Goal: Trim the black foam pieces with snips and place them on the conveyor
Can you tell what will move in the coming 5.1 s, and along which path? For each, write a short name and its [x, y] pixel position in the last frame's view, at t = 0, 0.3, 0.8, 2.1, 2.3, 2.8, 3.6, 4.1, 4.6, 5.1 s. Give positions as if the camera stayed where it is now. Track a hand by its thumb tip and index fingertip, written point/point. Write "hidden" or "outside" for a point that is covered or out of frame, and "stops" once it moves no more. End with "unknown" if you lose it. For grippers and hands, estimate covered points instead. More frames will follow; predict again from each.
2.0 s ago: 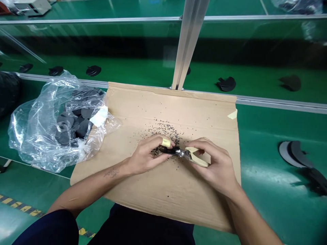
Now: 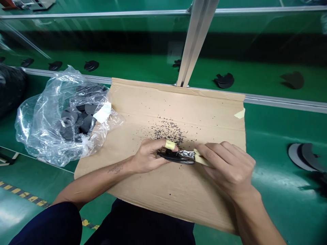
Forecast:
cream-handled snips: [197, 158] [204, 152] [205, 141] [209, 141] [213, 141] [210, 139] stops
black foam piece: [175, 157] [174, 155] [172, 141] [136, 64] stops
black foam piece: [177, 64] [177, 64] [177, 64] [168, 66] [163, 68] [192, 153] [181, 158] [186, 146] [185, 147] [182, 154]
round black foam disc: hidden hidden hidden hidden hidden hidden hidden [90, 114] [119, 118] [173, 143]
left hand: [176, 156]/[177, 151] [175, 154]/[178, 150] [173, 138]/[175, 141] [173, 65]/[170, 62] [158, 65]/[158, 66] [174, 151]/[181, 162] [178, 155]/[182, 153] [88, 117]/[91, 113] [117, 113]/[119, 102] [174, 140]/[182, 128]
right hand: [198, 148]/[193, 146] [198, 147]/[196, 143] [200, 141]/[204, 134] [205, 137]/[209, 136] [208, 137]/[206, 133] [183, 157]/[178, 144] [185, 156]/[177, 142] [186, 143]/[180, 136] [186, 145]/[179, 136] [184, 152]/[178, 149]

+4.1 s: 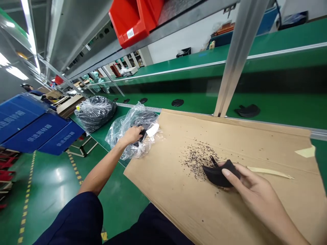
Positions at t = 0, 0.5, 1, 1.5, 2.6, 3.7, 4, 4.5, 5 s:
black foam piece: [222, 174] [220, 174] [217, 178] [219, 175] [214, 175] [206, 178] stops
round black foam disc: [143, 133] [163, 137] [206, 165] [201, 165] [209, 172] [203, 176] stops
left hand: [141, 134]/[144, 132] [164, 133]/[165, 127] [208, 162]/[215, 153] [202, 157]/[203, 153] [208, 169]/[205, 163] [211, 183]/[214, 169] [209, 176]/[215, 167] [210, 180]/[215, 169] [210, 179]/[213, 172]
right hand: [220, 167]/[214, 162] [219, 167]/[213, 162] [217, 173]/[212, 173] [218, 171]/[215, 169] [215, 173]/[213, 173] [216, 183]/[207, 168] stops

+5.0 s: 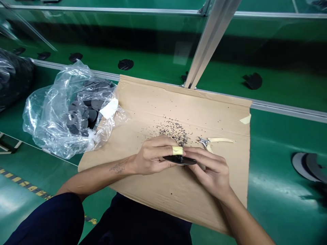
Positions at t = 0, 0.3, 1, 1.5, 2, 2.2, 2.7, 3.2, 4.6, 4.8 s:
cream-handled snips: [211, 143] [211, 143] [211, 143] [208, 145] [202, 153] [201, 153] [199, 155] [200, 155] [209, 153] [200, 155]
black foam piece: [180, 160] [178, 163] [181, 154] [174, 148] [173, 146] [172, 148] [171, 149] [172, 149] [178, 151] [180, 153]
round black foam disc: [177, 159] [177, 161] [181, 153] [174, 146] [173, 145] [172, 146] [171, 148] [172, 147] [176, 148] [176, 150]
left hand: [184, 163]/[187, 154] [180, 159]/[187, 161] [183, 165]/[190, 155] [181, 151]/[183, 142] [181, 150]/[183, 141] [180, 152]/[183, 142] [180, 154]/[185, 143] [180, 152]/[183, 144] [172, 146]/[185, 143] [175, 149]/[185, 145]
right hand: [186, 159]/[180, 152] [183, 161]/[178, 154] [187, 159]/[189, 158] [209, 150]/[210, 137] [196, 155]/[195, 141] [194, 155]/[196, 141] [194, 154]/[193, 143] [194, 155]/[193, 143] [201, 151]/[201, 141] [199, 149]/[197, 142]

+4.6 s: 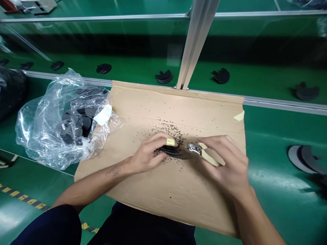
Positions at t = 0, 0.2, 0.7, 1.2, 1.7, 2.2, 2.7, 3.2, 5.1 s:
cream-handled snips: [203, 152] [196, 155] [195, 156] [196, 157] [200, 149] [203, 138] [208, 138] [208, 141] [208, 142]
black foam piece: [174, 152] [175, 154] [175, 155] [175, 157] [175, 156] [173, 142] [134, 45] [127, 70] [127, 70]
round black foam disc: [171, 150] [171, 151] [171, 153] [172, 154] [172, 154] [164, 142] [133, 63] hidden hidden
black foam piece: [164, 78] [164, 78] [164, 78] [164, 78] [164, 78] [164, 78] [164, 78] [161, 67] [176, 162]
left hand: [167, 148]/[179, 144] [169, 150]/[179, 146] [173, 155]/[177, 148] [174, 156]/[179, 150] [172, 154]/[181, 147] [161, 127]/[170, 133] [139, 66]/[138, 58] [158, 69]/[155, 67] [175, 150]/[184, 142]
right hand: [196, 151]/[194, 141] [194, 149]/[191, 142] [196, 147]/[193, 145] [198, 147]/[193, 149] [198, 145]/[195, 143] [201, 139]/[205, 134] [209, 138]/[209, 136] [205, 138]/[210, 135] [179, 163]/[181, 168]

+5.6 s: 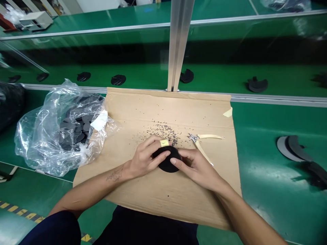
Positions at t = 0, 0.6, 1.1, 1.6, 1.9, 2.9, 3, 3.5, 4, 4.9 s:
black foam piece: [168, 159] [167, 159] [164, 156] [165, 161] [165, 163] [162, 160] [162, 164] [163, 167] [161, 171] [161, 168]
left hand: [169, 151]/[172, 143] [168, 152]/[172, 144] [172, 160]/[173, 145] [169, 162]/[175, 149] [169, 163]/[172, 153] [160, 153]/[172, 155] [165, 157]/[171, 158] [168, 165]/[169, 163] [168, 170]/[167, 167] [164, 157]/[167, 158]
right hand: [169, 159]/[174, 166] [169, 160]/[173, 165] [172, 159]/[165, 157] [173, 159]/[165, 153] [174, 159]/[166, 156] [174, 159]/[172, 158] [173, 160]/[171, 159] [174, 162]/[169, 158] [171, 167]/[168, 166] [175, 161]/[169, 156]

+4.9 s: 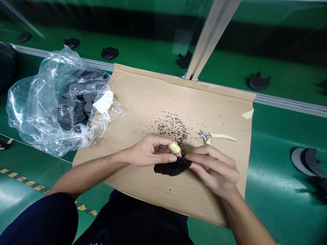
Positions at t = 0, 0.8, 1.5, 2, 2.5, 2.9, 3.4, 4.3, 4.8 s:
cream-handled snips: [213, 138] [210, 138] [201, 149] [197, 153] [197, 155] [200, 158] [199, 148] [193, 149] [207, 163]
black foam piece: [173, 166] [169, 140] [169, 143] [169, 146] [169, 148] [171, 150] [168, 145] [174, 153] [173, 152]
left hand: [179, 156]/[179, 156] [176, 145]/[178, 136] [178, 150]/[180, 141] [178, 152]/[180, 143] [179, 155]/[179, 146] [179, 156]/[180, 145] [177, 148]/[181, 139] [174, 157]/[173, 159] [173, 156]/[179, 148]
right hand: [188, 160]/[184, 156] [206, 141]/[208, 132] [196, 151]/[195, 138] [191, 153]/[192, 142] [190, 156]/[190, 142] [191, 157]/[189, 146] [192, 148]/[194, 138] [188, 152]/[184, 146] [193, 164]/[188, 151]

